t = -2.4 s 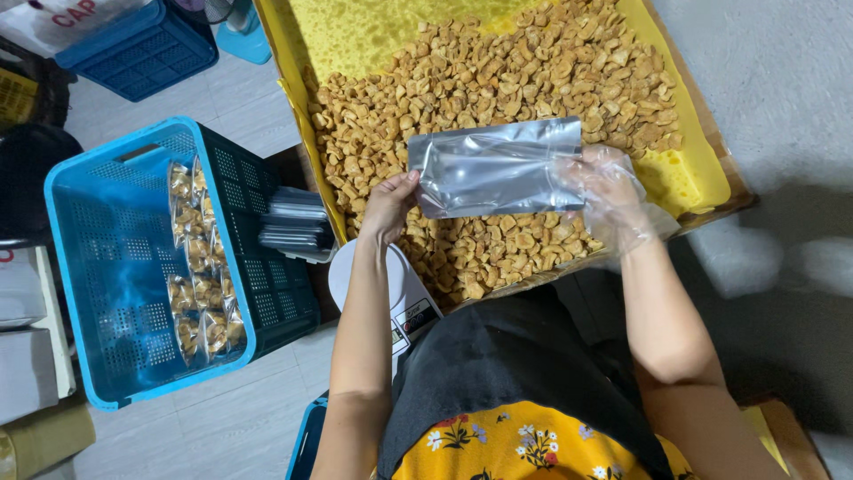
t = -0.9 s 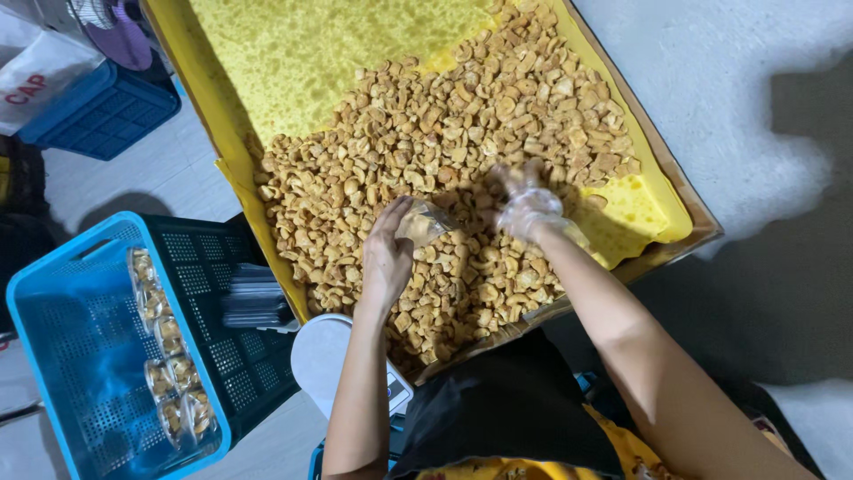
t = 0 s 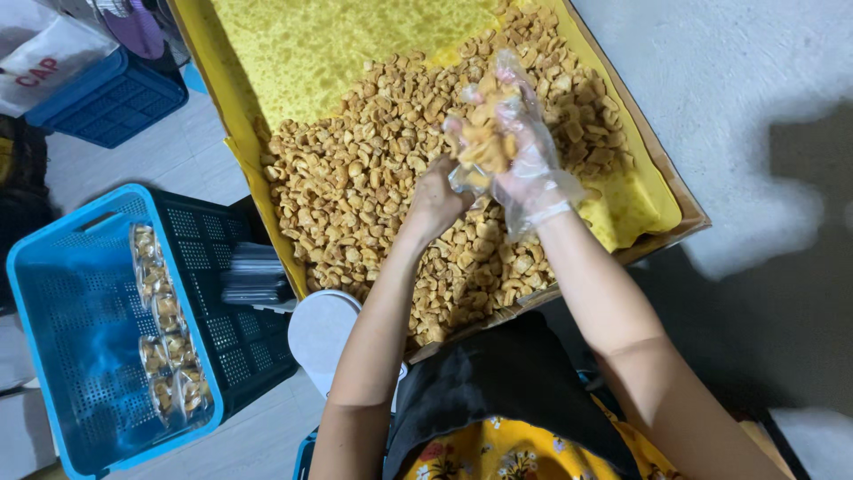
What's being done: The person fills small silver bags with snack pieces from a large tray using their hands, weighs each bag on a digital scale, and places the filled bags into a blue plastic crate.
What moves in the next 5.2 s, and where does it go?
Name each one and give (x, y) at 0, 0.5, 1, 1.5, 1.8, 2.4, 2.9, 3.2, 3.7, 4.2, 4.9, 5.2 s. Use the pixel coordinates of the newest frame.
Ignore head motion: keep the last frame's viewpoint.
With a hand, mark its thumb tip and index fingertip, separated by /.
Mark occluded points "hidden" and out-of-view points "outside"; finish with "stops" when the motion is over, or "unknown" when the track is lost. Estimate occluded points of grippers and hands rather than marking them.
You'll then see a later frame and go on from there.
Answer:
silver bag with clear front: (469, 180) (468, 178) (423, 188) (428, 197) (425, 191) (456, 181) (460, 196) (438, 216) (452, 206) (451, 201) (331, 289) (246, 382)
handful of snack pieces: hidden hidden hidden hidden (504, 195) (468, 148) hidden hidden hidden hidden hidden hidden
handful of snack pieces: hidden hidden hidden hidden hidden hidden hidden hidden (513, 181) (441, 189) hidden hidden
left hand: (469, 197)/(457, 155) (467, 191)/(454, 147) (414, 217)/(405, 166) (414, 213)/(407, 169) (416, 216)/(410, 165) (466, 198)/(443, 148) (435, 213)/(449, 179) (432, 215)/(436, 195) (436, 219)/(440, 174) (443, 199)/(438, 161) (306, 309)/(306, 266) (223, 406)/(208, 369)
right hand: (502, 112)/(506, 70) (498, 127)/(482, 97) (496, 243)/(476, 192) (496, 248)/(490, 210) (489, 202)/(488, 181) (467, 132)/(475, 102) (581, 112)/(554, 107) (536, 209)/(549, 202) (502, 177)/(502, 162) (461, 150)/(427, 137) (399, 193)/(393, 179) (354, 233)/(350, 220)

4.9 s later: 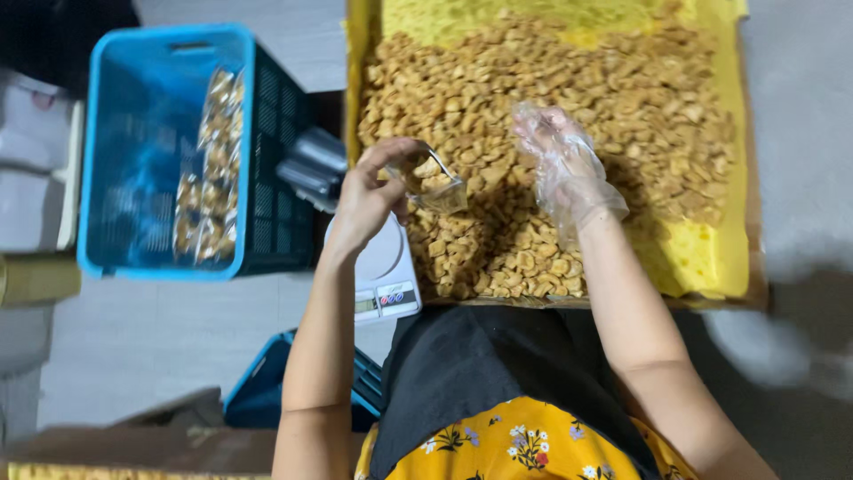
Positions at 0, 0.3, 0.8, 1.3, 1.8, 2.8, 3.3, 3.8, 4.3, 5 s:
silver bag with clear front: (433, 181) (321, 227) (285, 238) (288, 239) (312, 227) (354, 92) (351, 53) (390, 104) (406, 141) (375, 136)
left hand: (399, 191)/(418, 151) (287, 241)/(288, 202) (273, 249)/(258, 218) (249, 251)/(224, 223) (321, 255)/(303, 240) (269, 23)/(271, 45) (325, 97)/(318, 42) (346, 107)/(297, 5) (390, 113)/(371, 122) (358, 145)/(348, 144)
right hand: (528, 126)/(523, 114) (453, 151)/(454, 138) (424, 171)/(423, 156) (425, 169)/(421, 155) (397, 185)/(396, 175) (431, 140)/(412, 137) (431, 124)/(407, 115) (460, 178)/(437, 155) (457, 184)/(432, 170) (484, 195)/(479, 189)

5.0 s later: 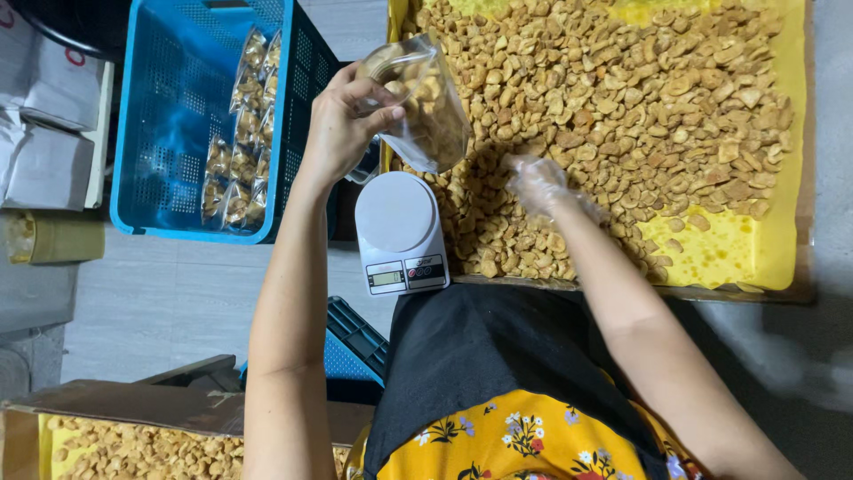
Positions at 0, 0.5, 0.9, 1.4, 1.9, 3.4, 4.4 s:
silver bag with clear front: (421, 104) (439, 117) (453, 122) (483, 132) (477, 229) (469, 127) (478, 243)
a few snack pieces: hidden (506, 87) (466, 87) hidden hidden hidden hidden
left hand: (402, 113)/(391, 111) (432, 127)/(423, 121) (447, 126)/(446, 111) (461, 114)/(456, 109) (462, 162)/(453, 161) (458, 128)/(452, 118) (458, 181)/(451, 178)
right hand: (515, 178)/(510, 171) (507, 99)/(503, 68) (471, 78)/(454, 62) (515, 114)/(508, 67) (501, 156)/(503, 135) (465, 91)/(464, 51) (493, 186)/(476, 156)

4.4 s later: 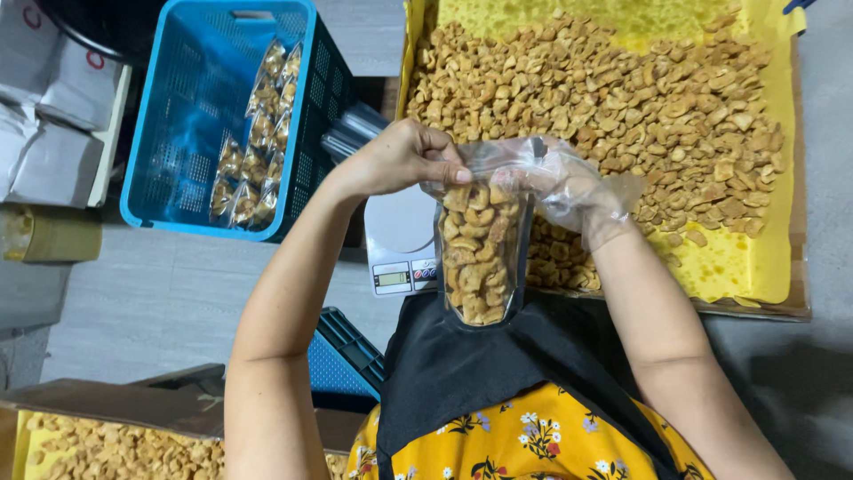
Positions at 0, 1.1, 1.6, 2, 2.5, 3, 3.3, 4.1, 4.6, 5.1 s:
silver bag with clear front: (482, 237) (460, 251) (444, 249) (436, 246) (358, 236) (189, 86) (222, 114) (231, 126) stops
left hand: (465, 177)/(459, 175) (464, 174)/(457, 171) (395, 193)/(393, 198) (364, 224)/(355, 225) (287, 201)/(305, 188) (135, 86)/(126, 53) (186, 111)/(183, 90) (226, 102)/(220, 89) (335, 164)/(343, 167) (357, 159)/(358, 157)
right hand: (499, 184)/(483, 156) (469, 172)/(466, 167) (447, 174)/(448, 178) (418, 167)/(417, 167) (320, 171)/(320, 172) (161, 39)/(129, 34) (197, 80)/(178, 76) (248, 82)/(245, 80) (398, 158)/(393, 153) (430, 160)/(421, 151)

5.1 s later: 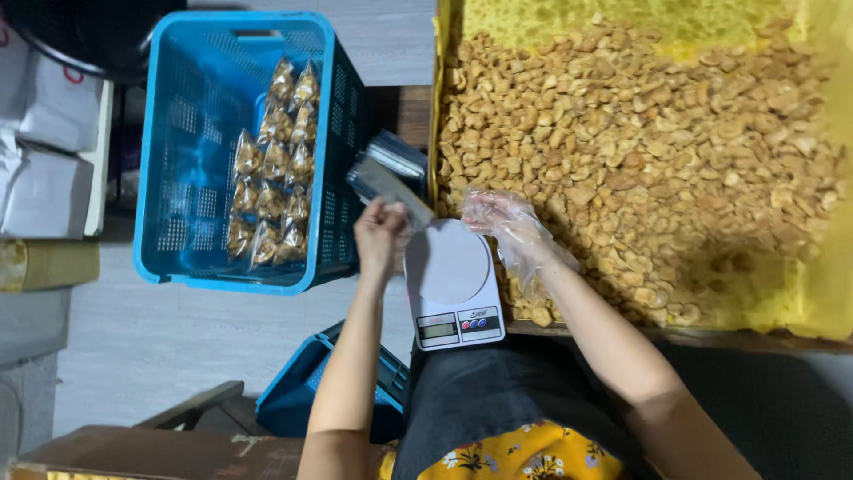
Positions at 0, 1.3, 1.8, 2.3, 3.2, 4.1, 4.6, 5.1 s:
silver bag with clear front: (392, 195) (610, 192) (575, 193) (600, 198) (631, 198) (655, 195) (656, 175) (677, 192)
left hand: (399, 208)/(400, 205) (612, 230)/(617, 220) (570, 225)/(607, 197) (580, 221)/(586, 163) (542, 178)/(536, 177) (551, 167)/(552, 175) (630, 196)/(650, 188) (628, 192)/(683, 166)
right hand: (486, 212)/(471, 199) (610, 225)/(607, 235) (593, 205)/(584, 202) (601, 187)/(601, 194) (714, 239)/(700, 222) (770, 224)/(749, 211) (653, 192)/(652, 178) (824, 208)/(828, 227)

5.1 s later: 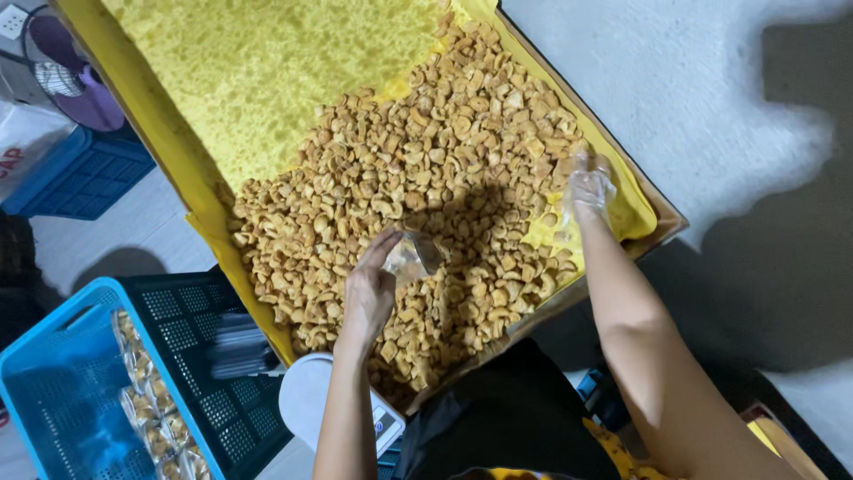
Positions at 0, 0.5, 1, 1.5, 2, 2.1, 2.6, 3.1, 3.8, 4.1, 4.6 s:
silver bag with clear front: (412, 255) (405, 244) (435, 236) (443, 226) (422, 251) (410, 265) (406, 268) (416, 248) (415, 253) (387, 293) (389, 279)
handful of snack pieces: hidden (507, 179) (494, 183) (440, 215) hidden hidden hidden hidden hidden hidden hidden
left hand: (377, 279)/(399, 235) (374, 270)/(392, 225) (430, 260)/(420, 216) (450, 248)/(424, 203) (417, 275)/(405, 225) (401, 289)/(393, 236) (394, 292)/(382, 240) (417, 271)/(398, 224) (403, 268)/(391, 224) (384, 320)/(369, 269) (383, 303)/(363, 252)
right hand: (582, 147)/(604, 152) (488, 181)/(518, 174) (507, 154)/(477, 155) (443, 173)/(440, 157) (497, 147)/(479, 134) (492, 169)/(498, 143) (491, 248)/(479, 209) (447, 206)/(436, 173) (450, 201)/(418, 187) (436, 258)/(457, 208) (461, 274)/(424, 250)

